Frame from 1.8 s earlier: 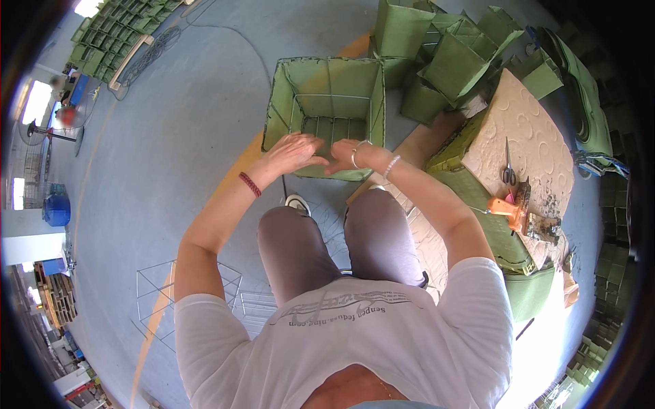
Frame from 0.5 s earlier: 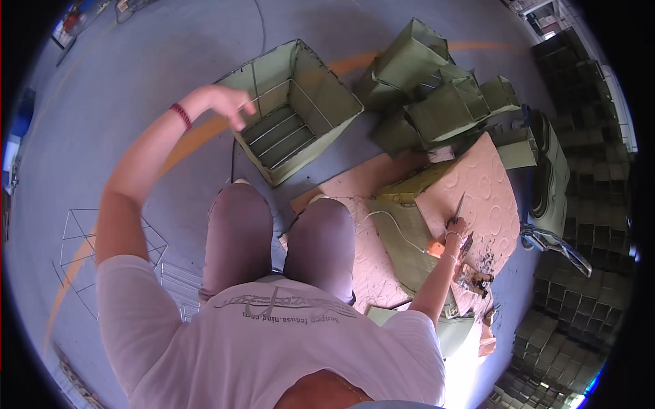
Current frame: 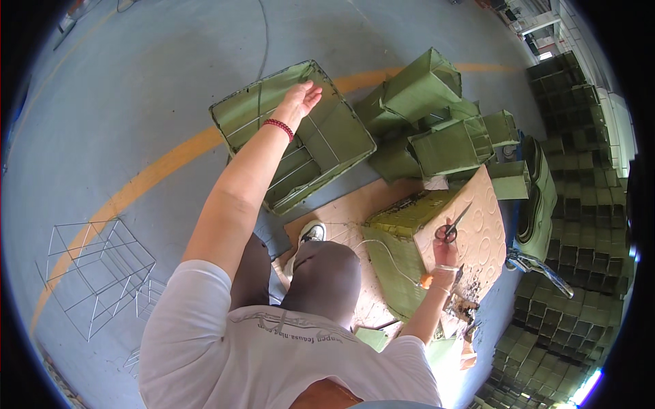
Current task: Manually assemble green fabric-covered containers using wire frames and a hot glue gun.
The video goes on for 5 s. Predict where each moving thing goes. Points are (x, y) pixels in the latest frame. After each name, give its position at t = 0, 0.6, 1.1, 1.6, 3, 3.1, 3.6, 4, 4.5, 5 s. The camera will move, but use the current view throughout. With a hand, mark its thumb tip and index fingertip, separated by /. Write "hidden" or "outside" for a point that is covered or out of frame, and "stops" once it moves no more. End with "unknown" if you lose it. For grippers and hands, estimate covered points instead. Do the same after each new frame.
black-handled scissors: (452, 226) (347, 97) (327, 81) (325, 77) (325, 71) (321, 69) (322, 65) (334, 72) (332, 71) (323, 61)
right hand: (454, 234)/(446, 218) (365, 117)/(354, 115) (344, 86)/(345, 105) (340, 82)/(343, 99) (341, 79)/(347, 93) (338, 76)/(343, 93) (338, 72)/(346, 88) (347, 84)/(353, 97) (346, 83)/(350, 97) (336, 70)/(347, 85)

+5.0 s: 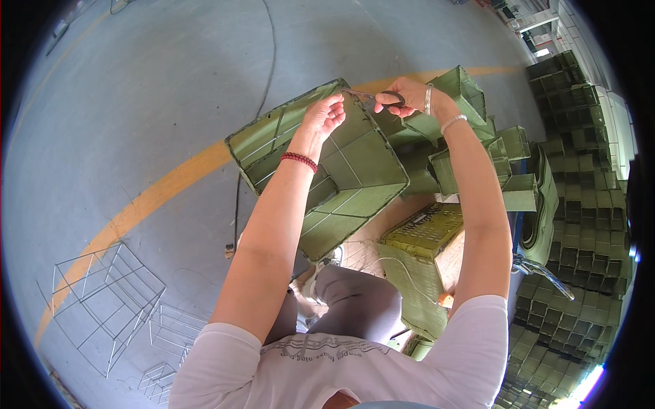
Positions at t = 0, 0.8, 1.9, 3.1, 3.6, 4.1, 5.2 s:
black-handled scissors: (376, 97) (376, 114) (299, 95) (316, 96) (486, 215) (473, 268) (473, 264)
left hand: (340, 95)/(339, 99) (334, 114)/(339, 123) (341, 121)/(347, 133) (345, 194)/(342, 190) (173, 123)/(176, 124) (300, 95)/(279, 88) (300, 99)/(282, 79)
right hand: (373, 96)/(380, 111) (369, 121)/(397, 120) (306, 114)/(322, 87) (321, 118)/(341, 100) (472, 212)/(468, 206) (463, 260)/(463, 261) (433, 186)/(430, 182)

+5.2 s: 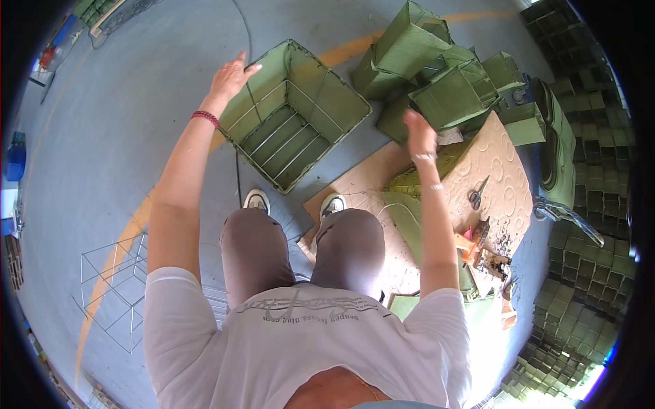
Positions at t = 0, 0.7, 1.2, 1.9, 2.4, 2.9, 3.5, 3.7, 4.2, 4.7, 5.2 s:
green fabric-covered wire basket: (294, 116) (288, 116) (290, 118) (286, 122) (306, 114) (309, 113) (309, 112) (312, 110) (301, 104) (296, 119) (293, 123)
left hand: (263, 65)/(248, 54) (234, 81)/(225, 76) (241, 114)/(240, 95) (240, 161)/(246, 130) (288, 151)/(292, 133) (285, 150)/(284, 142) (271, 114)/(269, 97) (272, 82)/(258, 71) (250, 96)/(241, 85) (244, 117)/(240, 108) (244, 119)/(238, 110)
right hand: (415, 118)/(414, 116) (365, 103)/(371, 110) (359, 115)/(365, 101) (332, 160)/(333, 134) (353, 142)/(348, 128) (338, 161)/(340, 157) (354, 131)/(366, 118) (366, 119)/(375, 119) (356, 114)/(363, 110) (334, 167)/(330, 158) (308, 164)/(305, 157)

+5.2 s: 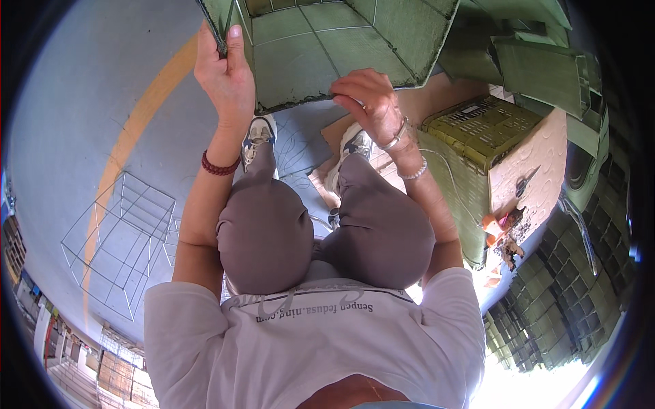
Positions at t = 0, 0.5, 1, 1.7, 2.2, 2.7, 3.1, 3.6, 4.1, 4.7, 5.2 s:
green fabric-covered wire basket: (330, 36) (335, 33) (324, 1) (335, 22) (345, 32) (334, 27) (327, 28) (321, 32) (321, 32) (320, 35) (316, 35)
orange hot glue gun: (501, 225) (501, 225) (497, 225) (513, 239) (484, 157) (400, 63) (376, 55) (370, 53) (365, 51) (360, 56) (360, 54)
left hand: (238, 26)/(228, 13) (242, 29)/(234, 15) (230, 23)/(222, 10) (241, 26)/(223, 8) (247, 30)/(223, 11) (253, 39)/(224, 13) (255, 45)/(230, 17) (255, 39)/(219, 14) (262, 40)/(223, 16) (263, 41)/(225, 14) (257, 41)/(219, 16)
right hand: (342, 100)/(340, 89) (371, 97)/(370, 90) (487, 228)/(482, 230) (495, 225)/(498, 218) (476, 193)/(471, 141) (403, 73)/(399, 83) (379, 64)/(385, 79) (377, 66)/(391, 81) (375, 65)/(389, 77) (377, 69)/(391, 81) (382, 75)/(394, 83)

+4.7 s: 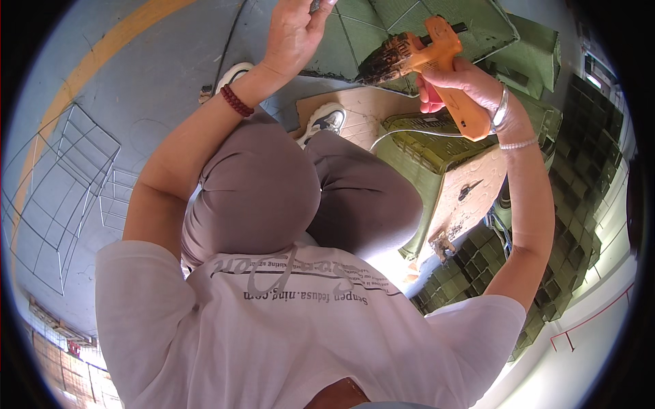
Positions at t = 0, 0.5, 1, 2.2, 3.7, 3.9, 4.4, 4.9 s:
green fabric-covered wire basket: (391, 25) (390, 23) (390, 22) (396, 28) (371, 0) (358, 3) (377, 14) (375, 9)
orange hot glue gun: (430, 59) (429, 58) (428, 57) (476, 126) (447, 202) (450, 210) (448, 216) (448, 216)
left hand: (333, 1)/outside outside outside outside outside outside (349, 40)/(369, 27) (328, 35)/(338, 27)
right hand: (424, 70)/(419, 81) (423, 76)/(419, 83) (419, 75)/(420, 82) (480, 149)/(458, 125) (438, 206)/(428, 213) (455, 208)/(452, 211) (405, 116)/(409, 107) (400, 217)/(395, 216)

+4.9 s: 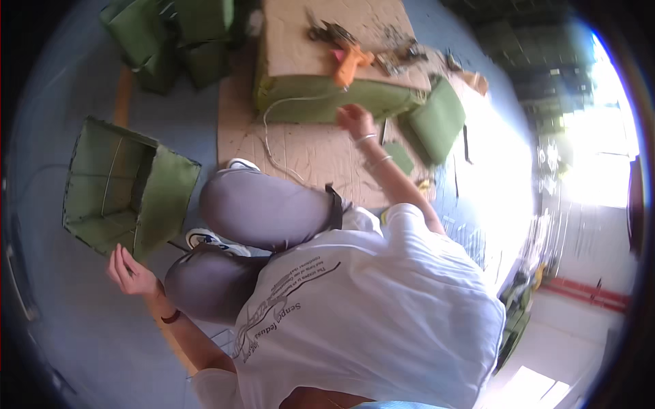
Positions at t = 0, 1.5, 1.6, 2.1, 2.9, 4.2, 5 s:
left hand: (122, 252)/(118, 248) (103, 310)/(98, 301) (95, 295)/(90, 284) (142, 222)/(80, 209) (151, 234)/(141, 226) (143, 223)/(139, 223) (141, 229)/(135, 225)
right hand: (338, 113)/(340, 117) (487, 167)/(482, 167) (424, 158)/(421, 158) (102, 200)/(94, 220) (158, 204)/(143, 214) (146, 207)/(138, 210) (147, 211)/(140, 213)

